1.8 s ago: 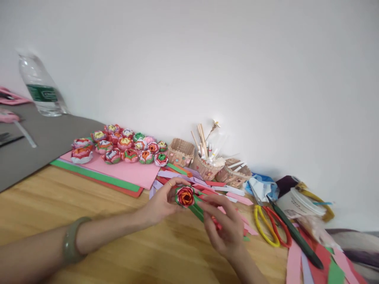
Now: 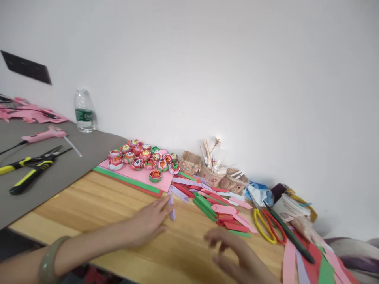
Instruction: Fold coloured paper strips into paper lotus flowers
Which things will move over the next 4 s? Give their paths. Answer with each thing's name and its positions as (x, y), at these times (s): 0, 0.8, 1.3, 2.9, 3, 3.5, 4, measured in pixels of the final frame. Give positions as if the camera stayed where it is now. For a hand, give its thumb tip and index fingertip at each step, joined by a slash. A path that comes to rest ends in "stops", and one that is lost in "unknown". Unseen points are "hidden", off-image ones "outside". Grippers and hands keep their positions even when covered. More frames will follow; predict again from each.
pile of folded coloured paper strips: (210, 200) (212, 202) (208, 208) (207, 196) (209, 192) (204, 191) (201, 191)
left hand: (163, 227)/(175, 208) (197, 205)/(202, 199) (186, 202)/(197, 202) unknown
right hand: (214, 248)/(208, 232) (223, 205)/(219, 192) (222, 213)/(216, 200) (227, 198)/(222, 189) (226, 195)/(223, 184) (207, 197)/(202, 193) (206, 193)/(202, 196)

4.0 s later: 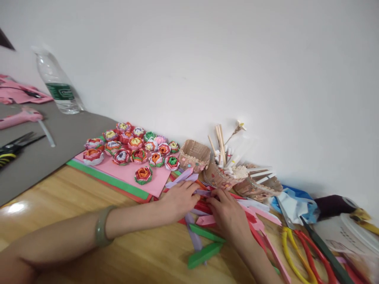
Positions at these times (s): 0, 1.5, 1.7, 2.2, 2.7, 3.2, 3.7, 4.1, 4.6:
folded orange paper strip: hidden (231, 210) (227, 209) (212, 212) (204, 211) (195, 212) stops
pile of folded coloured paper strips: (204, 204) (213, 217) (209, 216) (230, 226) stops
left hand: (195, 199)/(198, 197) (183, 194)/(187, 191) (185, 196)/(186, 190) (181, 196)/(185, 197) (194, 207)/(196, 204) (198, 209)/(194, 213) (194, 203)/(192, 210) (193, 199)/(191, 203) (197, 210)/(194, 222)
right hand: (212, 200)/(206, 203) (231, 214)/(228, 210) (228, 215)/(224, 212) (209, 209)/(212, 213) (201, 210)/(205, 215) (195, 220)/(200, 222) (189, 230)/(196, 231) (189, 234)/(197, 234) (188, 231)/(193, 237)

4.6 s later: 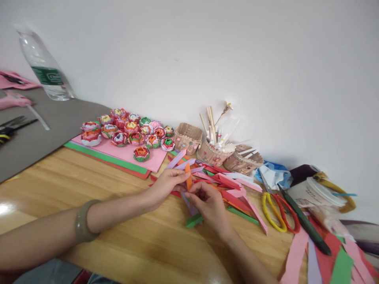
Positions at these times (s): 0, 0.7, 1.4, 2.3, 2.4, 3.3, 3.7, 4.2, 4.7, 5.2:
folded orange paper strip: (188, 177) (183, 170) (174, 175) (176, 179) (176, 179) (171, 171) (172, 171) (172, 172) (171, 168) (168, 159)
pile of folded coloured paper strips: (219, 186) (204, 183) (200, 182) (211, 180) (212, 179) (202, 178) (213, 180) stops
left hand: (192, 174)/(190, 184) (185, 165)/(187, 169) (177, 172)/(177, 175) (182, 175)/(181, 180) (182, 176)/(180, 180) (175, 167)/(171, 172) (175, 168)/(173, 173) (177, 170)/(174, 176) (173, 166)/(175, 169) (176, 169)/(177, 175)
right hand: (186, 193)/(190, 197) (201, 175)/(198, 173) (209, 165)/(206, 162) (186, 178)/(184, 180) (188, 175)/(186, 177) (203, 171)/(201, 175) (193, 158)/(185, 152) (204, 153)/(200, 155) (181, 178)/(179, 182) (176, 185)/(177, 195)

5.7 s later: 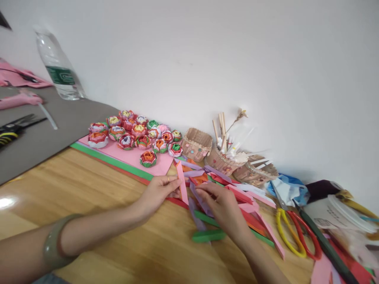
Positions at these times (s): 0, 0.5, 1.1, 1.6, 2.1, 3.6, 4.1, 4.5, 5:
folded orange paper strip: hidden hidden hidden (176, 165) (180, 175) stops
folded lilac paper strip: (200, 199) (200, 199) (200, 199) (195, 199) (195, 189) (187, 184) (184, 182) (183, 182) (184, 189)
pile of folded coloured paper strips: (232, 198) (227, 193) (215, 196) (227, 199) stops
left hand: (187, 181)/(186, 190) (188, 185)/(186, 190) (188, 184)/(186, 186) (187, 182)/(186, 184) (187, 184)/(185, 182) (189, 190)/(186, 189) (187, 190)/(187, 194) (186, 191)/(186, 203) (187, 191)/(183, 203)
right hand: (197, 190)/(192, 195) (205, 191)/(202, 191) (213, 183)/(210, 187) (196, 205)/(194, 202) (191, 183)/(191, 183) (186, 190)/(185, 196) (184, 195)/(177, 197) (185, 196)/(179, 201) (181, 197)/(178, 208)

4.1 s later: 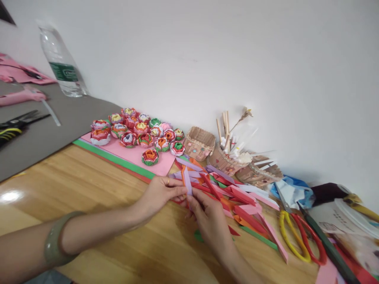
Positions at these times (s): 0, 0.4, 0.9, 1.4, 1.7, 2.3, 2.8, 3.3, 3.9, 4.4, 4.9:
folded orange paper strip: (183, 175) (182, 174) (182, 176) (183, 173) (184, 172) hidden hidden hidden (183, 186) (180, 181) (178, 180)
folded pink paper strip: hidden hidden hidden hidden hidden hidden hidden hidden (186, 196) (183, 186) (182, 185)
folded lilac paper strip: (188, 183) (186, 182) (186, 187) (186, 189) (187, 191) (186, 188) (189, 194) (184, 185) (186, 185) hidden hidden
folded red paper strip: hidden hidden hidden (212, 185) (212, 179) (190, 184) (194, 184) (187, 181) (188, 189) (184, 183) (183, 183)
left hand: (190, 190)/(189, 194) (188, 191)/(188, 203) (189, 191)/(186, 203) (188, 188)/(187, 190) (191, 190)/(186, 191) (190, 189)/(184, 190) (193, 194)/(186, 195) (189, 189)/(182, 190) (192, 192)/(192, 184) (189, 184)/(185, 179) (189, 184)/(183, 179)
right hand: (186, 195)/(179, 197) (188, 195)/(181, 201) (183, 196)/(180, 208) (217, 187)/(215, 192) (214, 187)/(214, 191) (194, 191)/(187, 190) (200, 194)/(193, 188) (192, 196)/(188, 191) (188, 201)/(188, 189) (186, 201)/(183, 184) (186, 199)/(184, 185)

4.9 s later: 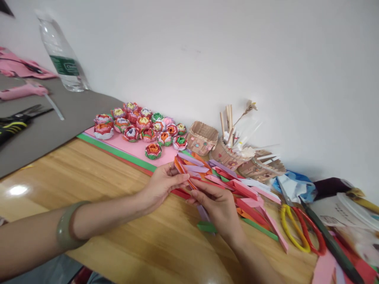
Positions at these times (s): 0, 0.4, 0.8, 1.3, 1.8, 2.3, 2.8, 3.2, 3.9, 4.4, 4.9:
folded orange paper strip: (182, 173) (182, 173) (187, 174) (191, 180) (191, 179) (199, 177) (197, 174) (195, 172) hidden hidden (192, 179)
folded pink paper strip: (186, 177) (186, 177) hidden hidden hidden (187, 183) (190, 187) (191, 180) (187, 177) (193, 178) (203, 173)
folded red paper strip: (187, 175) (187, 175) hidden hidden hidden hidden (194, 185) hidden hidden hidden (195, 179)
left hand: (193, 176)/(187, 172) (193, 176)/(187, 173) (194, 177)/(190, 171) (196, 185)/(193, 177) (195, 184)/(193, 176) (192, 178)/(193, 178) (195, 186)/(191, 179) (192, 181)/(191, 174) (194, 182)/(191, 179) (193, 180)/(192, 178) (192, 179)/(191, 180)
right hand: (190, 191)/(188, 178) (190, 191)/(188, 180) (195, 185)/(193, 182) (196, 187)/(189, 185) (197, 187)/(194, 190) (203, 182)/(196, 184) (196, 187)/(193, 186) (199, 181)/(199, 183) (195, 186)/(194, 189) (204, 186)/(196, 179) (211, 179)/(207, 179)

